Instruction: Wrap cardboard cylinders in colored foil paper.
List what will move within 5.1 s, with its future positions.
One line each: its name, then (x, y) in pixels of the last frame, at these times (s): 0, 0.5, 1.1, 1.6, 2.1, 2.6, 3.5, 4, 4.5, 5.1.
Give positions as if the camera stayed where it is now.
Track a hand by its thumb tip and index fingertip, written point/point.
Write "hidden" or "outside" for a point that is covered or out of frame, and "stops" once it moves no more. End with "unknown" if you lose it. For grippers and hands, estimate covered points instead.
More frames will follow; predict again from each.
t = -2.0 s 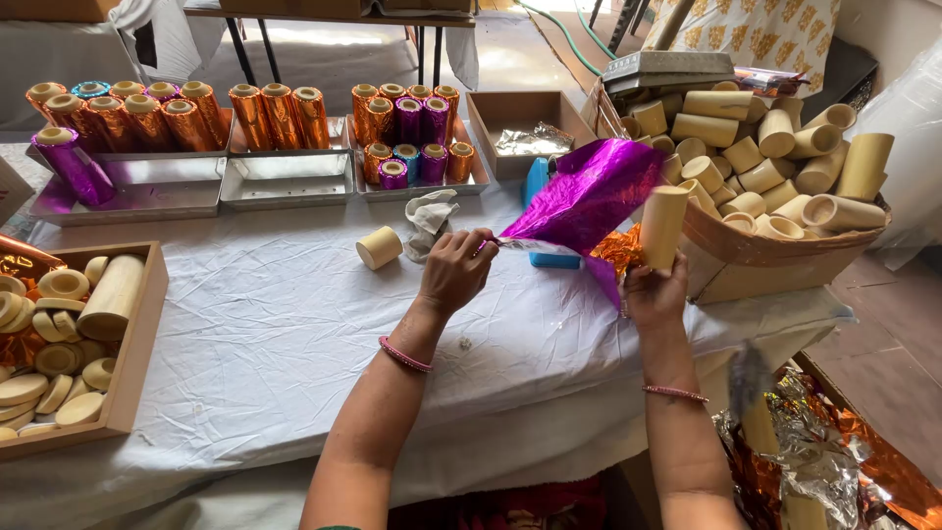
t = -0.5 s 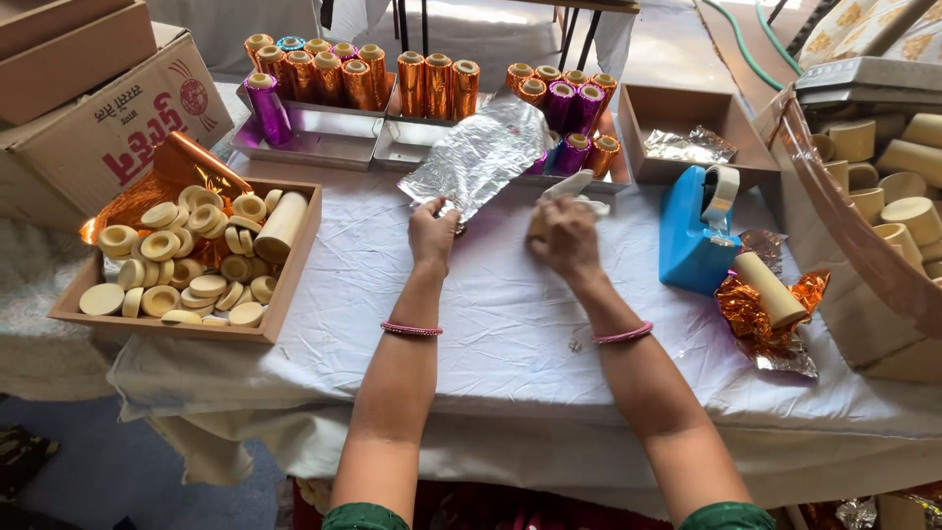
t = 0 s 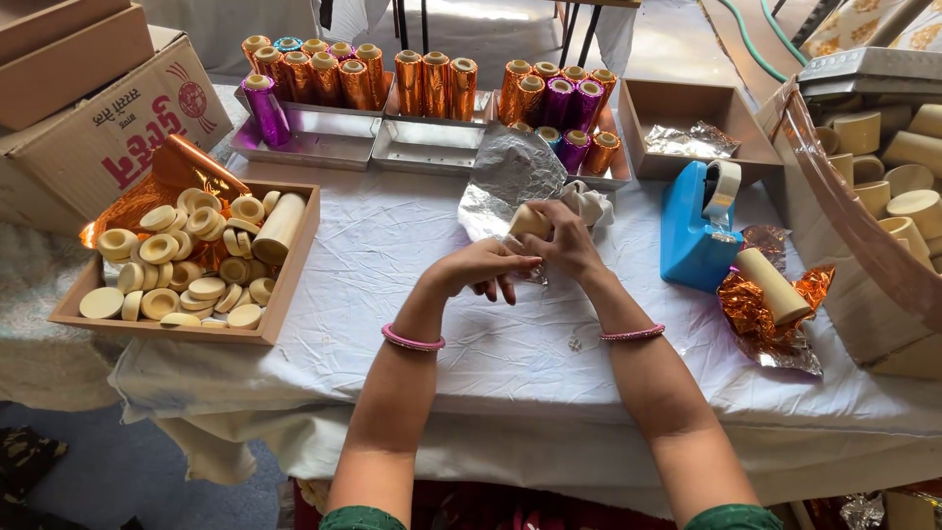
purple foil sheet with silver back: (508, 184) (504, 188) (517, 192) (517, 192) (517, 192) (516, 200) (517, 210) (517, 219) (508, 218) (513, 226)
short cardboard cylinder: (530, 224) (526, 235) (521, 229) (509, 238) (506, 238) (507, 238) (516, 237) hidden hidden hidden
left hand: (530, 257)/(524, 276) (492, 232)/(492, 212) (518, 287)/(495, 192) (492, 278)/(488, 190) (502, 260)/(505, 208) (505, 255)/(505, 225) (495, 252)/(505, 227) (506, 247)/(502, 236) (505, 233)/(494, 234) (508, 234)/(492, 233)
right hand: (523, 234)/(535, 196) (526, 256)/(521, 216) (514, 251)/(527, 213) (509, 261)/(511, 224) (517, 291)/(523, 242) (519, 310)/(518, 273) (534, 249)/(537, 228) (538, 242)/(543, 219) (502, 261)/(513, 233) (514, 277)/(518, 208)

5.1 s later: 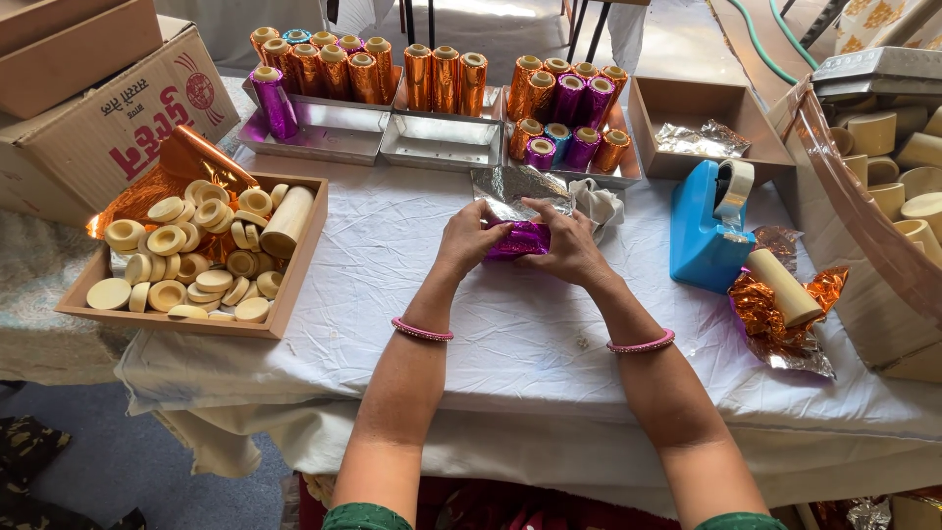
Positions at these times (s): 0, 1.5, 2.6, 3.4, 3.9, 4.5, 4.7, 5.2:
purple foil sheet with silver back: (517, 218) (516, 229) (511, 247) (512, 243) (511, 248) (511, 234) stops
left hand: (511, 226)/(496, 226) (521, 255)/(510, 175) (514, 242)/(501, 210) (512, 247)/(498, 204) (515, 257)/(504, 202) (516, 255)/(512, 196) (511, 243)/(514, 194) (510, 236)/(508, 189)
right hand: (517, 269)/(522, 200) (509, 264)/(518, 216) (514, 255)/(517, 232) (524, 261)/(517, 229) (523, 271)/(517, 235) (519, 245)/(518, 217) (523, 246)/(515, 219) (518, 238)/(521, 230)

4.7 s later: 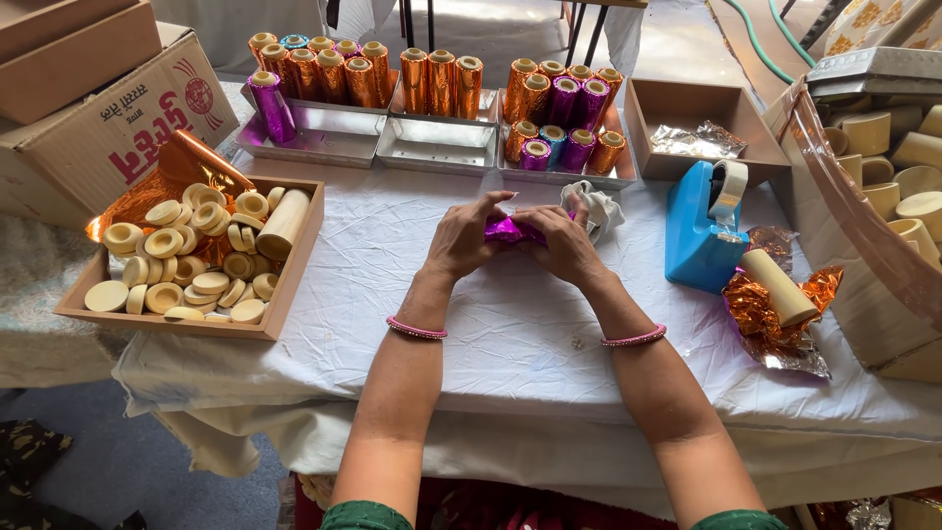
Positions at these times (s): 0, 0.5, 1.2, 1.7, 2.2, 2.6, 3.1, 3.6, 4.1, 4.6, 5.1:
left hand: (509, 243)/(512, 194) (508, 236)/(506, 190) (508, 242)/(519, 208) (503, 243)/(522, 204) (502, 241)/(523, 206) (500, 240)/(520, 192) (499, 240)/(526, 201) (501, 241)/(511, 193) (499, 239)/(507, 217) (502, 234)/(508, 227) (502, 249)/(502, 221)
right hand: (522, 246)/(513, 219) (517, 238)/(519, 230) (526, 214)/(521, 208) (526, 213)/(525, 213) (522, 218)/(527, 215) (537, 208)/(547, 207) (542, 194)/(530, 208) (512, 231)/(528, 188) (520, 246)/(532, 177) (516, 237)/(515, 210) (522, 232)/(522, 191)

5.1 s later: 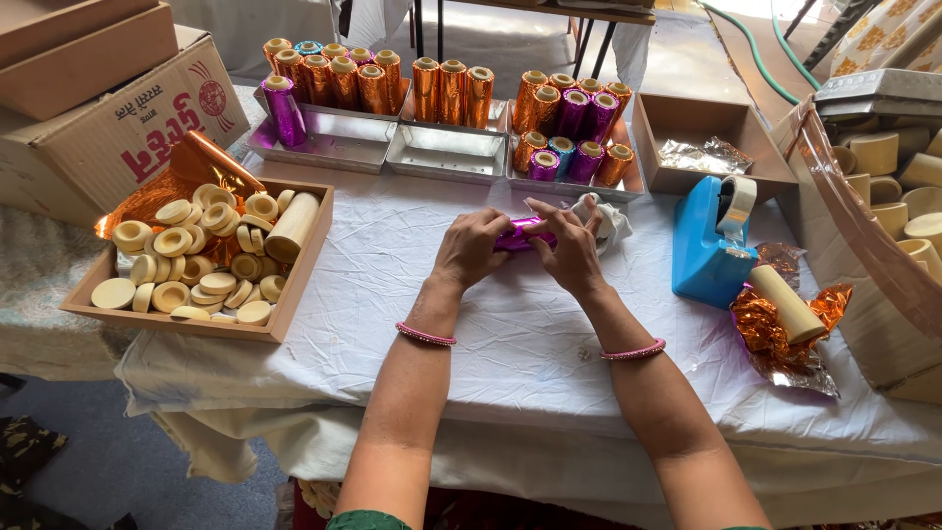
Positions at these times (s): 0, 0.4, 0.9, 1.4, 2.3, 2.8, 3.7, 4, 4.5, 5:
left hand: (509, 254)/(509, 227) (511, 255)/(510, 230) (512, 253)/(510, 228) (510, 254)/(509, 229) (510, 253)/(510, 228) (517, 229)/(525, 201) (528, 257)/(504, 182) (519, 232)/(503, 191) (518, 233)/(507, 207) (528, 238)/(523, 230)
right hand: (529, 238)/(530, 197) (539, 230)/(525, 233) (517, 244)/(520, 237) (518, 237)/(524, 230) (521, 223)/(534, 203) (518, 240)/(541, 195) (526, 235)/(552, 199) (524, 232)/(548, 199) (534, 231)/(543, 204) (533, 236)/(526, 228)

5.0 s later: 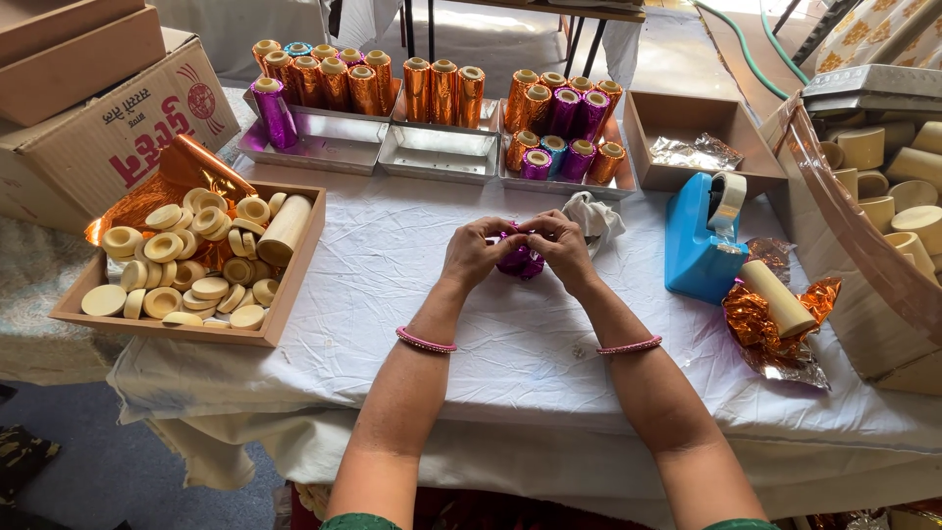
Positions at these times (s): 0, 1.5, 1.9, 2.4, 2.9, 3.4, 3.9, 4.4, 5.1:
purple foil sheet with silver back: (518, 253) (516, 254) (514, 250) (509, 243) (506, 243) (505, 236) (505, 235) (496, 241) (497, 242)
left hand: (520, 240)/(516, 232) (524, 254)/(518, 237) (521, 262)/(505, 203) (521, 264)/(511, 222) (521, 259)/(510, 220) (514, 252)/(501, 213) (516, 248)/(501, 211) (510, 241)/(499, 221) (510, 243)/(498, 221)
right hand: (526, 237)/(519, 229) (525, 248)/(520, 240) (523, 244)/(531, 213) (514, 262)/(520, 242) (513, 259)/(516, 248) (506, 256)/(519, 243) (507, 255)/(511, 247) (502, 261)/(510, 261) (500, 259)/(506, 263)

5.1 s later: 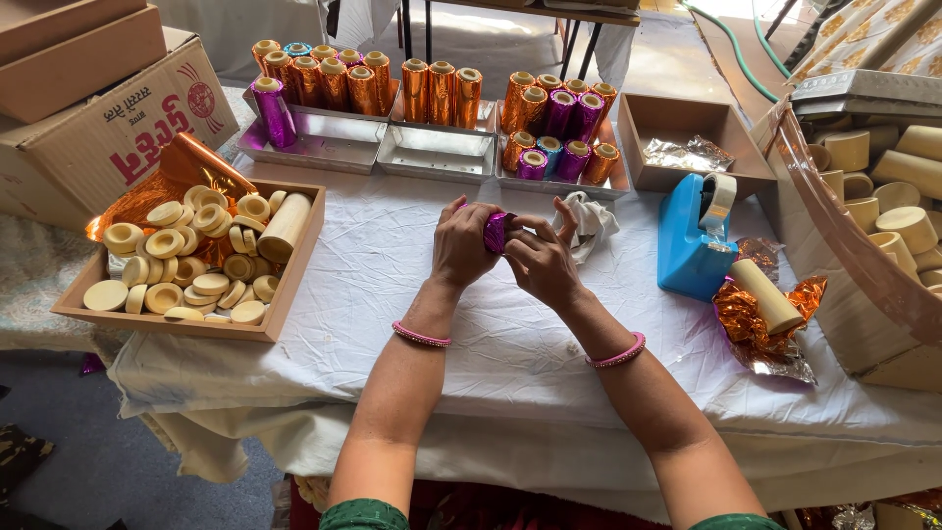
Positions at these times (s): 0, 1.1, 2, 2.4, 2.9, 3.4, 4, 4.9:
purple foil sheet with silver back: (496, 231) (500, 225) (511, 226) (519, 236) (512, 240) (515, 243) stops
left hand: (509, 233)/(498, 211) (511, 239)/(501, 194) (528, 246)/(494, 192) (530, 250)/(500, 215) (507, 234)/(497, 225) (514, 238)/(501, 218) (518, 237)/(509, 223) (530, 254)/(521, 237)
right hand: (499, 249)/(505, 252) (512, 244)/(515, 239) (535, 218)/(553, 186) (526, 232)/(545, 198) (542, 221)/(544, 199) (528, 234)/(527, 211) (530, 233)/(526, 219) (529, 234)/(523, 226)

